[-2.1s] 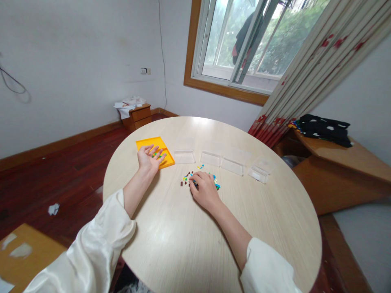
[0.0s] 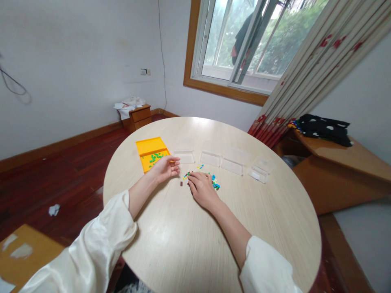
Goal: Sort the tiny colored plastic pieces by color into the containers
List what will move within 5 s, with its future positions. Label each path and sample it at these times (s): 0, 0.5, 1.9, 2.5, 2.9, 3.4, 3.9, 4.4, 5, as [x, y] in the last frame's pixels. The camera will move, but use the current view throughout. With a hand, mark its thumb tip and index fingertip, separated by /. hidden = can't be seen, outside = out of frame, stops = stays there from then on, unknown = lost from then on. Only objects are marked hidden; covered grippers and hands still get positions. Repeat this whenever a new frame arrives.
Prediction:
left hand: [177, 160]/[178, 159] [177, 160]/[177, 159] [156, 149]/[156, 148] [160, 151]/[159, 150] stops
right hand: [190, 181]/[185, 180] [190, 181]/[184, 179] [203, 175]/[198, 172] [207, 178]/[199, 177] [205, 178]/[197, 175] [204, 177]/[201, 179] [208, 179]/[201, 180] [210, 181]/[203, 179] [208, 180]/[203, 174]

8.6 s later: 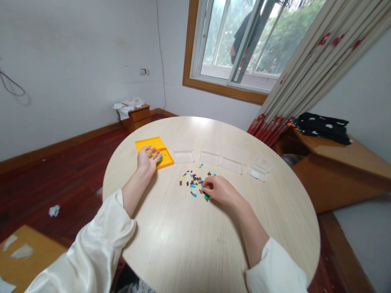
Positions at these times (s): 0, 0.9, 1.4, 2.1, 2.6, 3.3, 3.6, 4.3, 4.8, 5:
tiny green plastic piece: [204, 187] [189, 176] hidden hidden hidden hidden hidden hidden hidden hidden
tiny green plastic piece: [206, 197] [206, 197] [206, 198] [204, 194] [189, 179] hidden hidden hidden hidden hidden
tiny green plastic piece: hidden hidden hidden hidden hidden [217, 193] [215, 192] [206, 174] [181, 170] [163, 157]
left hand: [151, 148]/[150, 147] [186, 170]/[195, 171] [151, 149]/[151, 145] [161, 152]/[160, 149] [189, 171]/[197, 174] [147, 148]/[145, 146] [150, 149]/[147, 147] [187, 171]/[194, 173] [180, 162]/[184, 160] [161, 151]/[161, 148]
right hand: [205, 189]/[203, 192] [198, 177]/[195, 175] [213, 199]/[205, 201] [208, 194]/[205, 198] [198, 180]/[192, 177] [222, 194]/[215, 195] [221, 194]/[214, 195] [208, 176]/[205, 176] [217, 186]/[215, 189] [221, 193]/[216, 194]

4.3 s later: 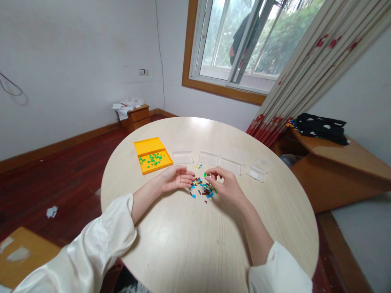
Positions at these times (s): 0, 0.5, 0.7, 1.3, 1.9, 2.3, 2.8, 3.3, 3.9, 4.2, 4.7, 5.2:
tiny green plastic piece: [205, 175] [180, 171] [162, 158] hidden hidden hidden hidden hidden hidden hidden hidden hidden
tiny green plastic piece: hidden hidden hidden [217, 190] [205, 177] [185, 177] hidden hidden hidden hidden hidden hidden
tiny green plastic piece: hidden hidden hidden hidden hidden hidden hidden hidden [220, 188] [220, 187] [200, 178] [169, 162]
left hand: [187, 171]/[193, 174] [179, 162]/[183, 161] [160, 151]/[160, 148] [148, 149]/[147, 147] [187, 168]/[195, 175] [185, 167]/[194, 169] [147, 149]/[149, 146] [145, 148]/[145, 147] [144, 148]/[145, 146] [159, 152]/[158, 150] [190, 171]/[197, 178] [169, 158]/[171, 153]
right hand: [207, 177]/[204, 176] [217, 186]/[214, 189] [220, 193]/[216, 195] [222, 193]/[217, 195] [206, 177]/[204, 177] [209, 173]/[205, 172] [225, 179]/[220, 178] [225, 191]/[220, 188] [223, 190]/[222, 191] [222, 188]/[222, 191] [203, 176]/[202, 178] [215, 183]/[212, 186]

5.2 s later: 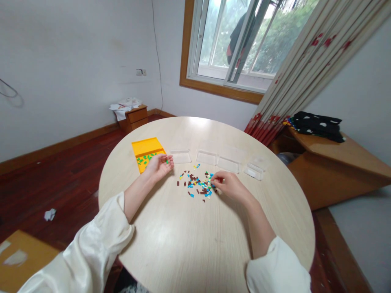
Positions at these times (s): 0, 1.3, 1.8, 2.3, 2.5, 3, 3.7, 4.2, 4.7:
tiny green plastic piece: [211, 182] [190, 184] hidden hidden hidden hidden hidden hidden hidden
tiny green plastic piece: hidden hidden hidden [213, 183] [211, 180] [194, 183] hidden hidden hidden
tiny green plastic piece: hidden hidden hidden hidden hidden hidden [214, 178] [216, 176] [193, 182]
left hand: [167, 158]/[169, 153] [189, 173]/[197, 176] [152, 151]/[152, 149] [151, 151]/[150, 149] [168, 159]/[169, 155] [189, 172]/[196, 176] [143, 149]/[141, 148] [168, 157]/[166, 153] [189, 171]/[197, 177]
right hand: [214, 182]/[211, 185] [200, 176]/[196, 175] [221, 188]/[217, 192] [219, 188]/[217, 193] [216, 181]/[213, 185] [208, 173]/[204, 174] [219, 179]/[213, 179] [218, 174]/[215, 176] [199, 176]/[195, 175]

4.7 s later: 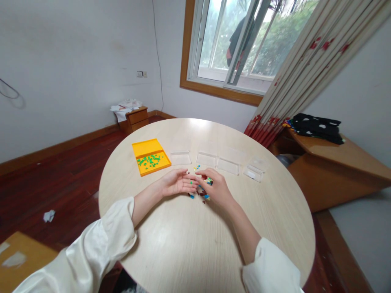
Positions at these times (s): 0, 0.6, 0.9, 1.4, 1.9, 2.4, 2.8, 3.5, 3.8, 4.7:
tiny green plastic piece: [192, 183] [152, 158] hidden hidden hidden hidden hidden hidden hidden hidden
tiny green plastic piece: hidden hidden hidden [202, 187] [203, 180] [182, 179] hidden hidden hidden hidden
left hand: [188, 172]/[196, 178] [151, 152]/[150, 150] [145, 148]/[143, 144] [175, 164]/[175, 161] [181, 169]/[186, 169] [184, 170]/[189, 170] [148, 150]/[151, 149] [173, 163]/[172, 160] [181, 168]/[181, 167] [185, 171]/[190, 173]
right hand: [198, 177]/[194, 176] [204, 185]/[202, 187] [205, 186]/[202, 189] [204, 186]/[203, 190] [205, 178]/[202, 181] [211, 171]/[208, 172] [213, 178]/[209, 179] [208, 175]/[205, 176] [207, 174]/[205, 177] [202, 170]/[200, 173]

